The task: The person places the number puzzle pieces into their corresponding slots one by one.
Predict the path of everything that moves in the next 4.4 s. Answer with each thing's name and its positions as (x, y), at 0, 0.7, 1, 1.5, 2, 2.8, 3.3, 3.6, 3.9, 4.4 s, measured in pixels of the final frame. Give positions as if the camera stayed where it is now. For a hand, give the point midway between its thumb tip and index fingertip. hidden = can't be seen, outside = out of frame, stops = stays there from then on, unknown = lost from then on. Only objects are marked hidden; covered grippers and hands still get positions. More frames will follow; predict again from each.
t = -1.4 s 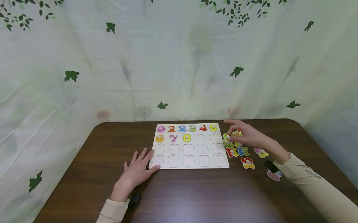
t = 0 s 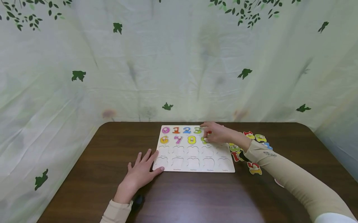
right hand: (201, 140) (210, 133) (220, 136) (238, 138) (249, 139) (262, 144) (263, 147) (263, 145) (261, 145) (262, 151)

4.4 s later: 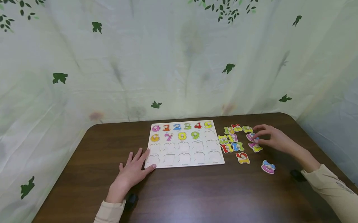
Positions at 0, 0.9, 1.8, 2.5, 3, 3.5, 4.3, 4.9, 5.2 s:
blue and pink number 10 puzzle piece: (268, 167) (267, 165) (241, 148) (220, 135) (210, 134) stops
right hand: (248, 141) (263, 167) (239, 150) (214, 136) (205, 134) (205, 134) (221, 133) (223, 149) (223, 149)

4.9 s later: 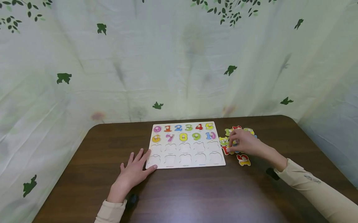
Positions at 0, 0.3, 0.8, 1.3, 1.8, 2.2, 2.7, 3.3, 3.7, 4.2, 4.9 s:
yellow and red number 11 puzzle piece: (227, 150) (227, 150) (228, 149) (209, 146) (183, 146) (169, 147) (159, 151) (157, 150) stops
right hand: (224, 151) (224, 150) (223, 148) (203, 146) (177, 146) (163, 146) (154, 148) (151, 149) (149, 149) (160, 141) (200, 135)

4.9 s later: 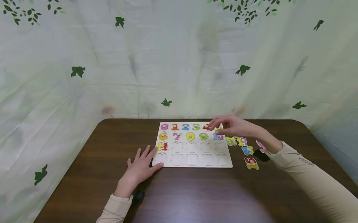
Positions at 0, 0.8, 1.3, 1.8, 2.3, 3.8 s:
green and blue number 12 puzzle piece: (248, 151) (248, 151) (248, 150) (251, 151) (253, 151) (216, 140)
right hand: (208, 133) (243, 145) (245, 151) (246, 151) (246, 150) (210, 140)

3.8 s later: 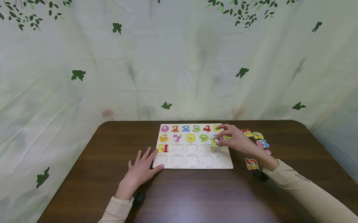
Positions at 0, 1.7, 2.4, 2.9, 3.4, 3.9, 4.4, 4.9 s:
green and blue number 12 puzzle piece: (216, 142) (177, 148) stops
right hand: (210, 142) (172, 148) (189, 137) (214, 131) (231, 135) (228, 140) (227, 138) (226, 136)

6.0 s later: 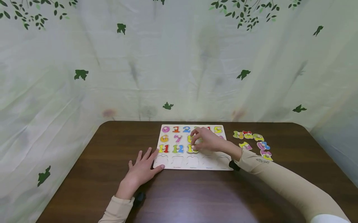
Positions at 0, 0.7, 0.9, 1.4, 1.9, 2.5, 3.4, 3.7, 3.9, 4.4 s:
pink and yellow number 14 puzzle piece: (266, 155) (266, 155) (266, 155) (266, 155) (266, 155) (266, 155) (266, 155) (267, 155) (267, 155) (259, 153)
right hand: (187, 147) (191, 146) (196, 144) (227, 137) (258, 146) (272, 147) (266, 154) (263, 156) (261, 156) (253, 153)

